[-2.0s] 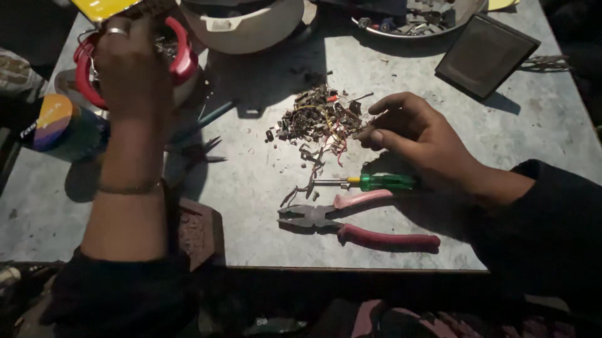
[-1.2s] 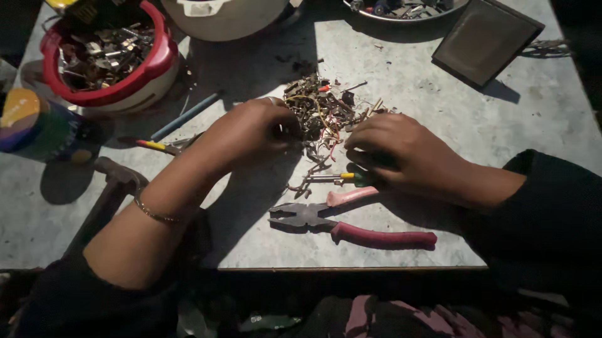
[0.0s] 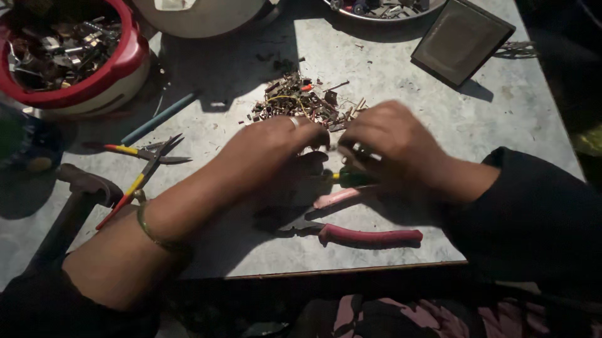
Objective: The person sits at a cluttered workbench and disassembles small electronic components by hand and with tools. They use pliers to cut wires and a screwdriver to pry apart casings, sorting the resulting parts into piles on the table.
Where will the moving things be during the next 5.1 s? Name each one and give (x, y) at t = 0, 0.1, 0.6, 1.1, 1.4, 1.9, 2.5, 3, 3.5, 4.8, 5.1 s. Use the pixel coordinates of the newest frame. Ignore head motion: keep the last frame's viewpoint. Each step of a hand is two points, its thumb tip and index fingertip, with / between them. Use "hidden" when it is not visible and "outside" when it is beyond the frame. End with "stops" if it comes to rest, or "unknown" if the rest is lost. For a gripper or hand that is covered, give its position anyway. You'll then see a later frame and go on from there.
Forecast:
left hand: (302, 154)/(321, 134) (297, 153)/(309, 133) (287, 135)/(299, 116) (290, 139)/(296, 118) (290, 140)/(296, 119) (292, 140)/(301, 115) (259, 88)/(247, 78) (113, 34)/(95, 34) (185, 54)/(155, 21) (271, 103)/(279, 80) (271, 100)/(273, 88)
right hand: (344, 153)/(349, 140) (357, 128)/(363, 118) (350, 117)/(333, 96) (424, 57)/(416, 48) (446, 49)/(447, 46) (440, 49)/(444, 39) (353, 115)/(339, 84) (371, 110)/(368, 102) (366, 116)/(359, 106) (341, 157)/(327, 142) (342, 156)/(327, 143)

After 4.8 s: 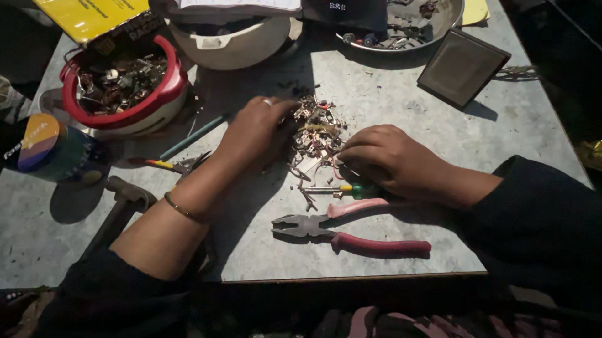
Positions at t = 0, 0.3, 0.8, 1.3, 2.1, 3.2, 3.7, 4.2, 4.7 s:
small metal pin component: hidden hidden hidden hidden hidden (364, 145) (351, 159) (352, 163) (353, 158)
left hand: (290, 125)/(297, 105) (290, 122)/(292, 112) (288, 121)/(281, 113) (306, 121)/(302, 112) (285, 118)/(284, 110) (335, 161)/(339, 142) (336, 176)/(341, 159) (338, 175)/(343, 163) (345, 167)/(342, 155)
right hand: (354, 173)/(340, 159) (354, 172)/(340, 160) (346, 148)/(338, 135) (319, 128)/(314, 112) (449, 77)/(446, 69) (383, 145)/(380, 134) (372, 175)/(359, 161) (363, 172)/(360, 161) (365, 168)/(361, 156)

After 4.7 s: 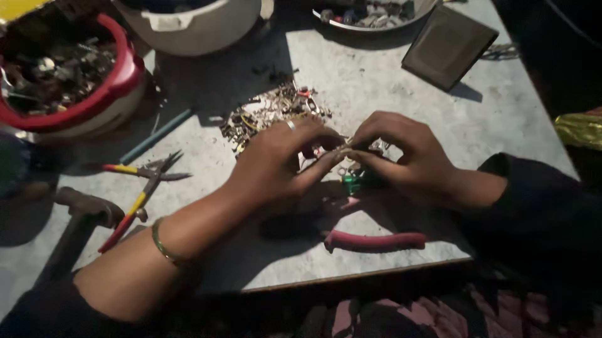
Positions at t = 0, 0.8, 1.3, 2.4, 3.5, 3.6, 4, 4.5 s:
red and pink handled pliers: (337, 233) (337, 233) (337, 233) (331, 202) (362, 160) (363, 160) (361, 158) (328, 159)
green handled screwdriver: (350, 182) (350, 182) (369, 182) (341, 187) stops
small metal pin component: (344, 149) (327, 139) (341, 173) (306, 91) (300, 85) (301, 85) (296, 84) (286, 62)
left hand: (338, 160)/(333, 147) (324, 144)/(321, 130) (339, 183)/(337, 149) (289, 106)/(301, 84) (280, 94)/(288, 76) (279, 93)/(287, 76) (279, 91)/(286, 72) (337, 148)/(359, 121)
right hand: (357, 159)/(353, 147) (347, 215)/(338, 195) (356, 194)/(344, 168) (370, 191)/(345, 169) (364, 176)/(352, 146) (366, 170)/(352, 152) (366, 180)/(349, 147) (335, 200)/(326, 137)

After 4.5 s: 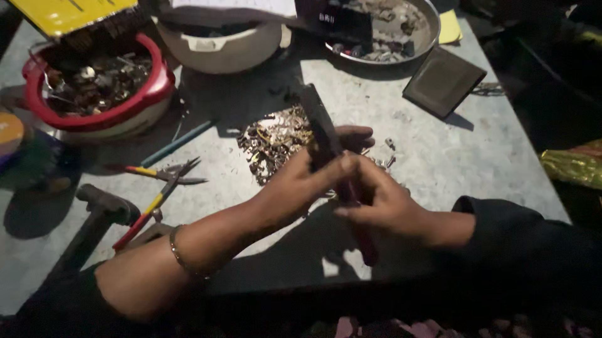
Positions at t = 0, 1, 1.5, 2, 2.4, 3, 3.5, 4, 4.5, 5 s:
red and pink handled pliers: (340, 169) (257, 103) (287, 113) (278, 128) (283, 134) (296, 142) (307, 146) (310, 150) (291, 140) (259, 101)
green handled screwdriver: (353, 192) (353, 192) (359, 190) (394, 153) (398, 154) (381, 155) (380, 163) (379, 177) (387, 169) (386, 169)
small metal pin component: (305, 84) (335, 96) (348, 101) (334, 120) (337, 136) hidden hidden hidden hidden hidden
left hand: (348, 159)/(366, 139) (286, 109)/(282, 94) (280, 125)/(282, 87) (268, 137)/(274, 105) (268, 133)/(276, 117) (282, 126)/(291, 114) (305, 134)/(313, 122) (297, 137)/(305, 125) (281, 130)/(288, 117) (248, 93)/(249, 74)
right hand: (341, 212)/(334, 154) (343, 202)/(336, 174) (354, 189)/(344, 166) (382, 153)/(370, 154) (387, 157)/(378, 154) (375, 170)/(374, 156) (373, 169)/(372, 161) (374, 188)/(373, 175) (388, 178)/(385, 160) (410, 178)/(385, 156)

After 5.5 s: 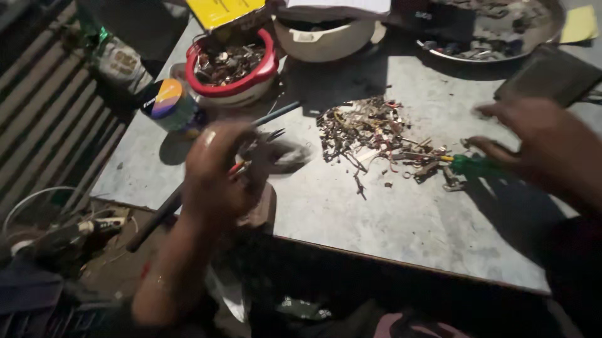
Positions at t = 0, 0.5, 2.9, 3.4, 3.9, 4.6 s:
red and pink handled pliers: (240, 161) (179, 285) (337, 296) (346, 312) (307, 283) (299, 293)
green handled screwdriver: (456, 161) (461, 153) (464, 171) (464, 171) (464, 171) (445, 153)
small metal pin component: hidden hidden hidden hidden (318, 240) (307, 247)
left hand: (263, 150)/(253, 128) (210, 269)/(215, 259) (365, 310)/(365, 283) (363, 307)/(364, 282) (333, 291)/(334, 265) (320, 316)/(326, 293)
right hand: (469, 146)/(481, 111) (484, 163)/(485, 145) (347, 269)/(341, 269) (364, 286)/(356, 283) (407, 244)/(405, 225) (453, 162)/(452, 141)

